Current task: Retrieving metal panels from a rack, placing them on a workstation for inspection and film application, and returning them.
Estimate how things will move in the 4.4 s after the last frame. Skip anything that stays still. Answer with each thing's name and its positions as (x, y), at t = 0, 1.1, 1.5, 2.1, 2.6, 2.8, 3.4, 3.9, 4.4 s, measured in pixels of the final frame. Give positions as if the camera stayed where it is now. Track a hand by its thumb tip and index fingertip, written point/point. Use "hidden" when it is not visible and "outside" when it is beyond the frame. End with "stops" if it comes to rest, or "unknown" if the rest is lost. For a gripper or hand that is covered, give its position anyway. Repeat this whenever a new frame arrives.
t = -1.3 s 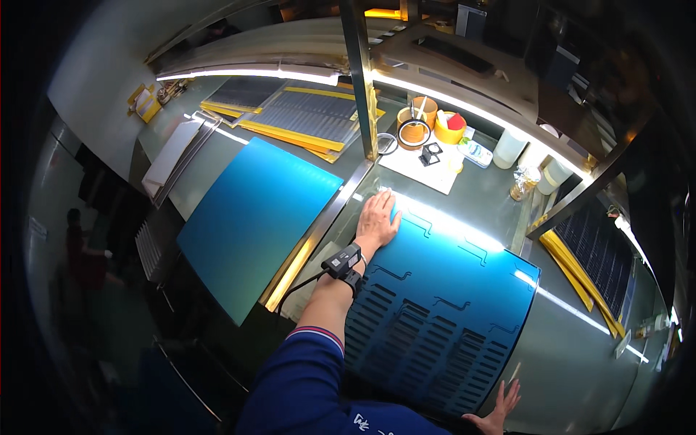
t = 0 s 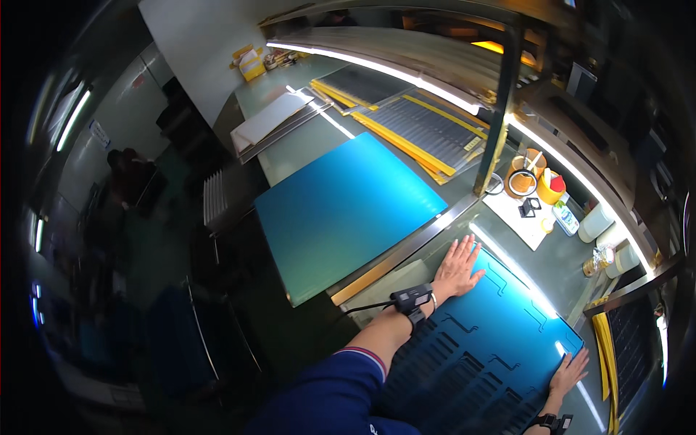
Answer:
blue metal panel with patterned film: (478, 353) (476, 360) (526, 360) (479, 349) (493, 353) stops
blue metal panel with patterned film: (346, 212) (346, 212) (346, 212) (346, 212) (346, 212) (345, 213) (363, 279) (363, 288) (356, 284)
left hand: (482, 269)/(478, 241) (361, 360)/(351, 374) (390, 342)/(403, 321) (376, 339)/(376, 339) (286, 244)/(291, 251) (281, 239)/(281, 232) (264, 314)/(276, 320) (315, 401)/(325, 395) (338, 355)/(337, 350)
right hand: (569, 357)/(584, 351) outside/(452, 430) unknown

